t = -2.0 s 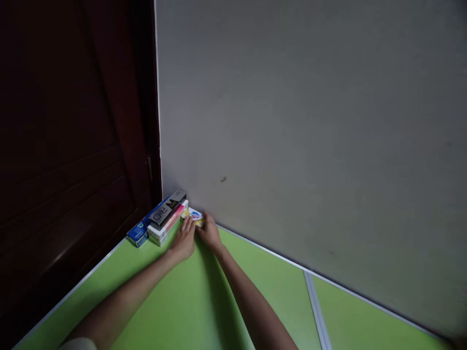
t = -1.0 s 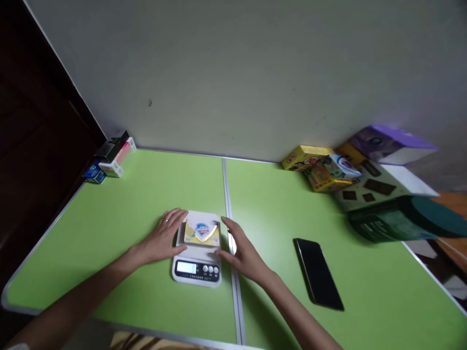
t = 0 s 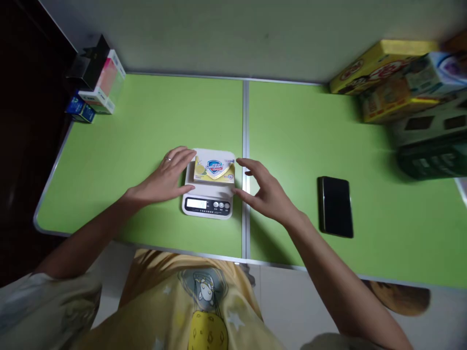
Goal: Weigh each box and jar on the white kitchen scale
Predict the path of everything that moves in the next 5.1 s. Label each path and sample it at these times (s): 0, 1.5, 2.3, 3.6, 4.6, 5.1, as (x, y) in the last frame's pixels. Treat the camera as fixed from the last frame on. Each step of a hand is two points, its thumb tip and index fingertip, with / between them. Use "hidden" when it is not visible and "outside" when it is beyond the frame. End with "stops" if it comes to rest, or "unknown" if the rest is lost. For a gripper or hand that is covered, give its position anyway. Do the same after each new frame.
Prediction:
yellow and white soap box: (215, 168) outside outside stops
silver and black toothpaste box: (91, 64) hidden hidden (98, 66) (210, 168) (209, 169)
left hand: (192, 183)/(198, 151) outside (328, 136)/(336, 133) (93, 99)/(78, 78) (174, 178)/(171, 148) (178, 177)/(182, 155)
right hand: (235, 186)/(236, 158) outside (340, 133)/(330, 128) (142, 94)/(148, 68) (255, 184)/(255, 169) (243, 181)/(242, 160)

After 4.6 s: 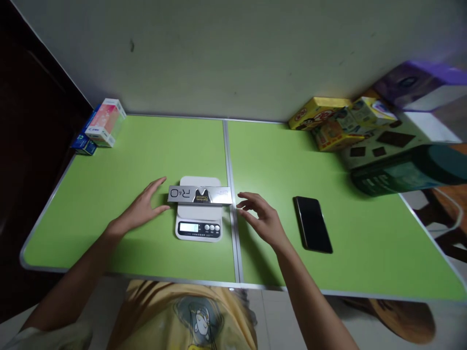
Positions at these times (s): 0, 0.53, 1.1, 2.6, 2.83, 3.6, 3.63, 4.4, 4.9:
silver and black toothpaste box: (200, 195) (200, 196) (326, 183) (316, 142) stops
pink and white toothpaste box: (105, 120) (105, 120) (105, 120) (105, 120) (105, 120) (108, 122) (108, 121) (195, 186) (200, 193)
left hand: (168, 205)/(166, 178) (172, 204)/(175, 185) (292, 165)/(304, 145) (308, 159)/(311, 147) (215, 162)/(220, 149) (110, 140)/(90, 131) (110, 140)/(92, 131) (164, 201)/(170, 177) (162, 203)/(160, 170)
right hand: (238, 208)/(237, 196) (228, 206)/(226, 187) (346, 216)/(357, 203) (299, 160)/(289, 158) (210, 164)/(201, 162) (122, 120)/(124, 109) (121, 119)/(123, 107) (222, 189)/(218, 173) (251, 204)/(250, 181)

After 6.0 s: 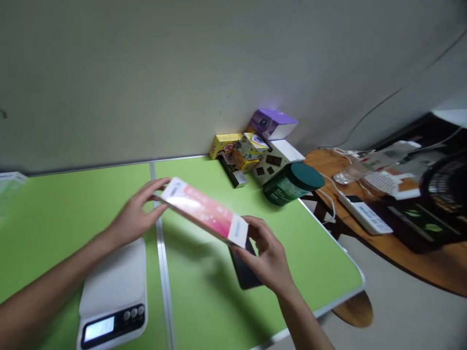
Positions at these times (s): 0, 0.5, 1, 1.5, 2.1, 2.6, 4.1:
pink and white toothpaste box: (205, 212) (244, 169) (240, 163) (238, 169) stops
green and white toothpaste box: outside outside outside outside outside (5, 212) (113, 271)
left hand: (167, 207)/(168, 181) (248, 174)/(234, 166) (241, 171)/(230, 163) (199, 211)/(204, 188) (18, 237)/outside (20, 242)/outside (58, 311)/(65, 267)
right hand: (233, 240)/(238, 220) (246, 185)/(258, 183) (242, 180)/(253, 176) (198, 205)/(198, 203) (25, 192)/(20, 182) (37, 191)/(29, 189) (153, 275)/(155, 244)

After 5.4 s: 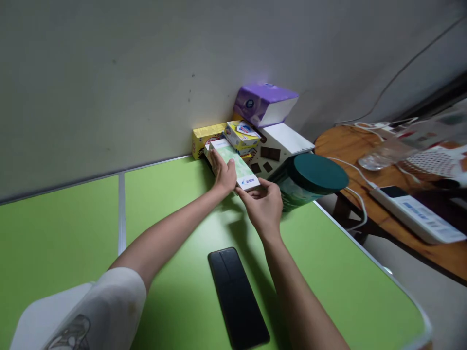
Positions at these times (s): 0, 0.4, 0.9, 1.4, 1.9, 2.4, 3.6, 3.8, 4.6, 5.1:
blue toothpaste box: outside outside outside outside outside outside (78, 321) (78, 321) (124, 324) (213, 203)
left hand: (230, 158)/(212, 147) (223, 152)/(209, 147) (208, 162)/(205, 154) outside outside outside outside outside outside/(35, 312) (182, 165)/(185, 161)
right hand: (238, 188)/(255, 181) (231, 180)/(248, 173) (235, 190)/(250, 179) outside/(4, 269) outside outside outside/(156, 301) (133, 349)/(146, 300) outside (227, 236)/(237, 224)

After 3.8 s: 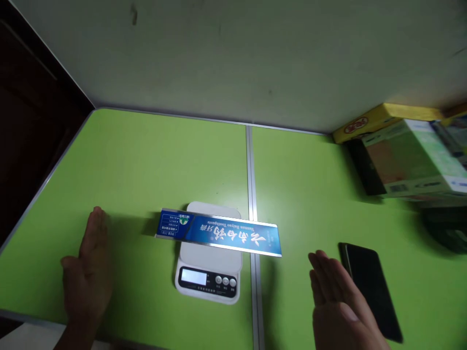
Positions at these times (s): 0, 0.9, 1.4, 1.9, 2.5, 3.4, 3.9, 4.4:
blue toothpaste box: (219, 233) (293, 261) (372, 195) (352, 175) (364, 172) (358, 170) stops
left hand: (66, 245)/(99, 214) (226, 236)/(221, 212) (393, 135)/(380, 131) (368, 157)/(342, 137) (389, 164)/(358, 141) (174, 247)/(179, 220) stops
right hand: (329, 290)/(330, 257) outside/(435, 334) (420, 242)/(438, 236) (385, 205)/(403, 205) (408, 208)/(420, 207) (234, 274)/(238, 245) stops

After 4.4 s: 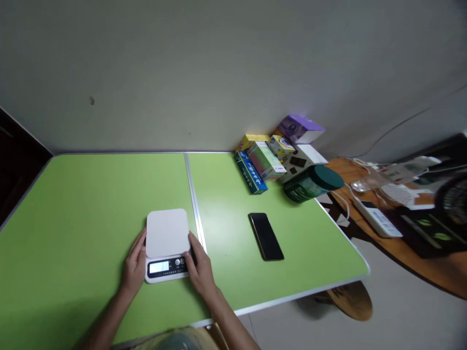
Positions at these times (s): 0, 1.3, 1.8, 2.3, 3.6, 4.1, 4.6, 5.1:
green and white toothpaste box: (268, 158) (268, 158) (268, 158) (269, 156) (172, 233) (171, 233) (112, 197) (84, 159)
right hand: (187, 253)/(188, 233) (222, 267)/(217, 237) (256, 186)/(256, 179) (275, 164)/(283, 158) (204, 241)/(201, 216) (199, 235)/(193, 217) (142, 199)/(136, 187) (108, 164)/(104, 153)

